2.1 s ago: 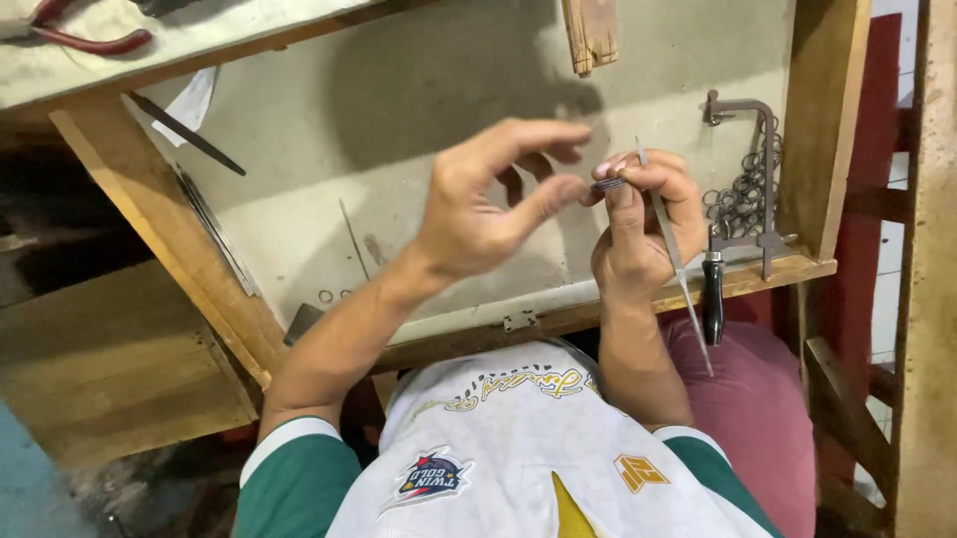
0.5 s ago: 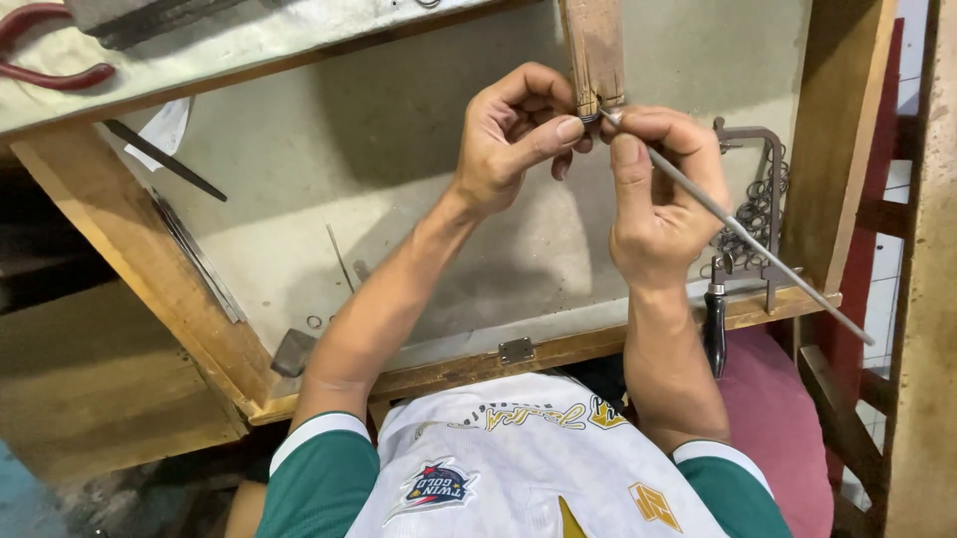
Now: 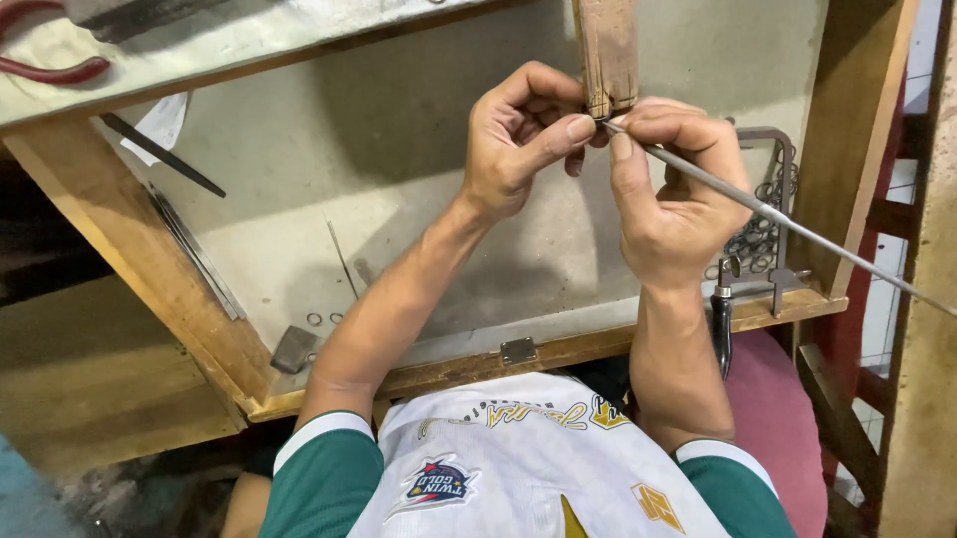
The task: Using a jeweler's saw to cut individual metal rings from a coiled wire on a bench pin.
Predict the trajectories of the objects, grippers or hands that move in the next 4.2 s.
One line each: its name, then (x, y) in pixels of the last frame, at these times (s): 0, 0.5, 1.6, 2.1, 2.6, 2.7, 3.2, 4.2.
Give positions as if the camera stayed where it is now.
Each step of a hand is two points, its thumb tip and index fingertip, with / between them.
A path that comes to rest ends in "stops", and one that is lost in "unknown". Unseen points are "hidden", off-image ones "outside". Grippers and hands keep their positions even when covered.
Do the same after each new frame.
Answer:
small dark wire coil: (601, 124) (599, 125) (599, 124) (600, 124) (599, 125) (600, 125) (600, 127) (566, 209)
long thin metal file: (778, 218) (771, 217) (773, 225) (769, 237) (764, 242) (764, 247) (765, 238) hidden
left hand: (586, 126)/(577, 109) (587, 124)/(578, 110) (586, 124)/(574, 111) (587, 126)/(578, 111) (588, 124)/(578, 110) (587, 124)/(578, 110) (588, 127)/(576, 110) (571, 235)/(555, 223)

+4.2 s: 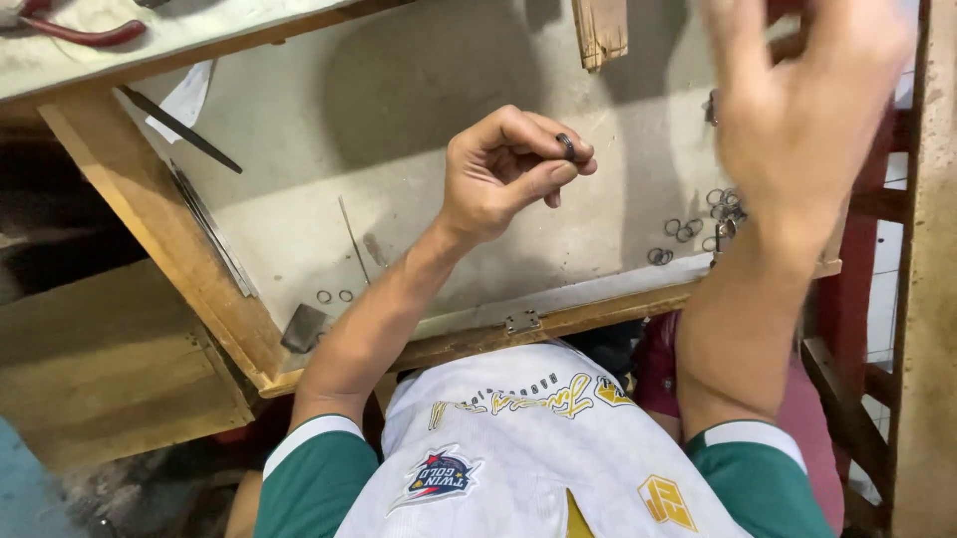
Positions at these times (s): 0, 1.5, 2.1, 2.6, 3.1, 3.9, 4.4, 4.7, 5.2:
small dark wire coil: (565, 146) (599, 71) stops
left hand: (571, 172)/(556, 160) (583, 83)/(581, 81) (578, 86)/(583, 84) (578, 79)/(582, 88) (579, 78)/(580, 90) (585, 73)/(577, 80) (583, 69)/(580, 74) (579, 66)/(579, 77) (578, 78)/(585, 80)

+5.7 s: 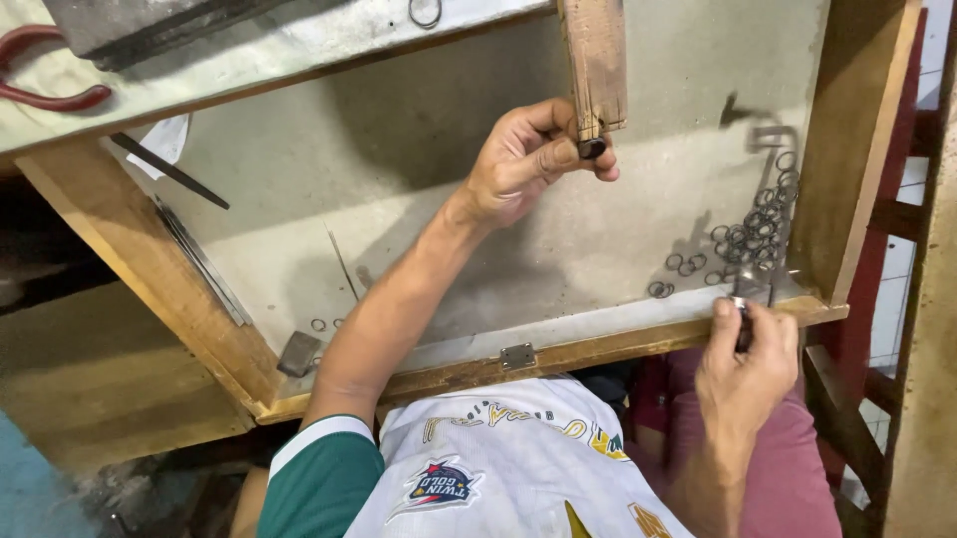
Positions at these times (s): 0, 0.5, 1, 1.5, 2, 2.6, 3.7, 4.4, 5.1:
jeweler's saw with black handle: (763, 247) (627, 118) (647, 116) (648, 142) (607, 167) (608, 167) (610, 149) (609, 155) (610, 182)
right hand: (725, 305)/(738, 304) (620, 209)/(615, 197) (635, 197)/(614, 203) (610, 237)/(611, 186) (583, 233)/(594, 201) (583, 235)/(595, 202) (584, 241)/(599, 200) (586, 243)/(599, 203) (589, 269)/(602, 233)

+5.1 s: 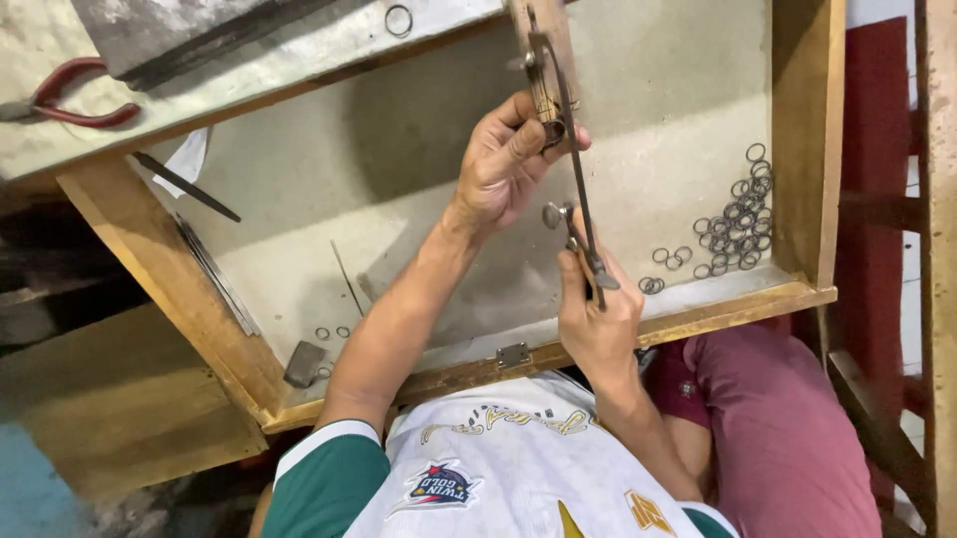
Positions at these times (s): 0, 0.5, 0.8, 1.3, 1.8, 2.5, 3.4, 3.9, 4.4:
small dark wire coil: (552, 133) (553, 134) (550, 134) (552, 129) (554, 142) (560, 273) (537, 305) (544, 338) (562, 341)
jeweler's saw with black handle: (574, 172) (570, 143) (567, 156) (570, 150) (572, 184) (613, 258) (750, 223) (740, 244) (713, 271)
left hand: (539, 131)/(544, 130) (540, 131)/(540, 133) (538, 132)/(543, 129) (538, 130)/(543, 129) (546, 152)/(554, 122) (545, 270)/(553, 281) (537, 319)/(530, 301) (538, 340)/(536, 332) (547, 361)/(546, 331)
right hand: (564, 255)/(574, 221) (557, 231)/(567, 197) (559, 243)/(570, 206) (559, 242)/(573, 205) (566, 260)/(584, 219) (568, 333)/(590, 300) (662, 305)/(682, 277) (702, 293)/(749, 280) (561, 337)/(582, 329)

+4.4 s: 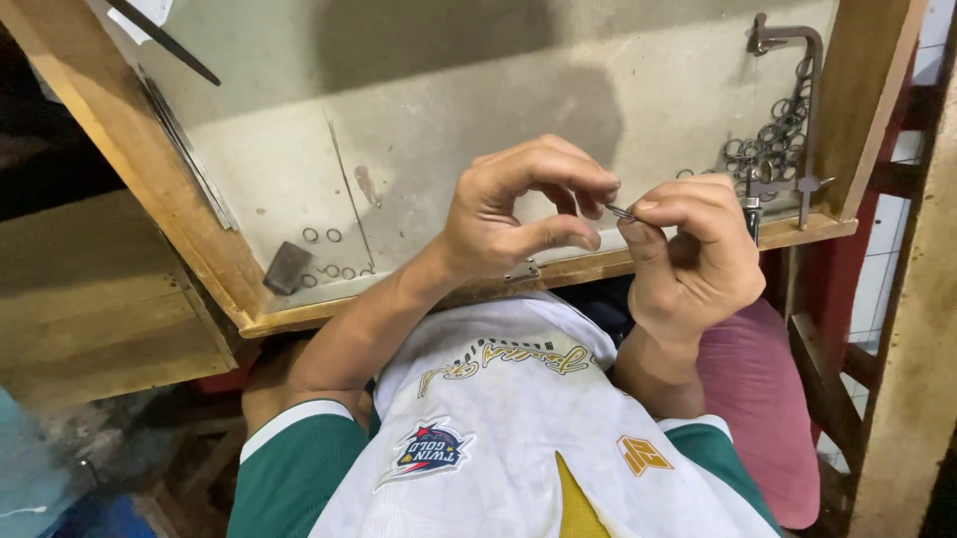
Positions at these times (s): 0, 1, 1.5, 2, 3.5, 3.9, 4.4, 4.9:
small dark wire coil: (621, 214) (617, 205) (536, 132) (476, 109) (574, 216) (579, 233) (582, 242) (580, 242)
left hand: (605, 230)/(610, 194) (612, 202)/(613, 190) (529, 145)/(521, 140) (471, 130)/(469, 116) (567, 231)/(569, 220) (571, 245)/(571, 234) (575, 255)/(576, 248) (573, 255)/(574, 251)
right hand: (617, 212)/(636, 209) (622, 205)/(634, 194) outside unknown

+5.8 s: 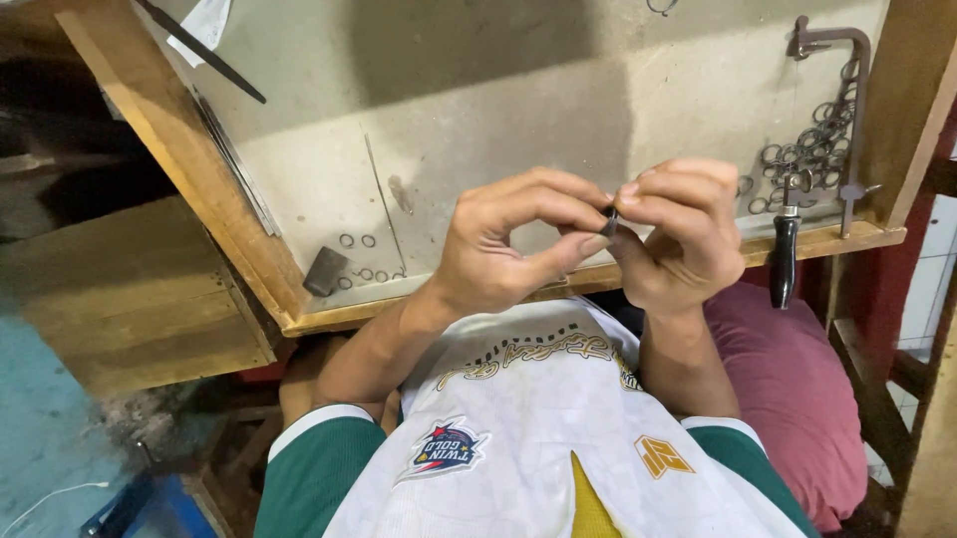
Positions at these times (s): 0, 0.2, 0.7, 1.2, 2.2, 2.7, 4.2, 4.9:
small dark wire coil: (609, 223) (604, 205) (601, 199) (600, 238) (590, 251) (571, 262) (592, 225) (580, 251)
left hand: (601, 239)/(602, 230) (598, 222)/(601, 211) (595, 216)/(600, 203) (593, 246)/(597, 242) (581, 261)/(582, 257) (557, 265)/(563, 259) (580, 228)/(588, 221) (566, 255)/(576, 245)
right hand: (595, 227)/(619, 198) (591, 216)/(613, 182) (589, 207)/(608, 179) (587, 218)/(614, 221) (596, 218)/(611, 233) (584, 236)/(598, 251) (586, 217)/(617, 213) (584, 238)/(607, 241)

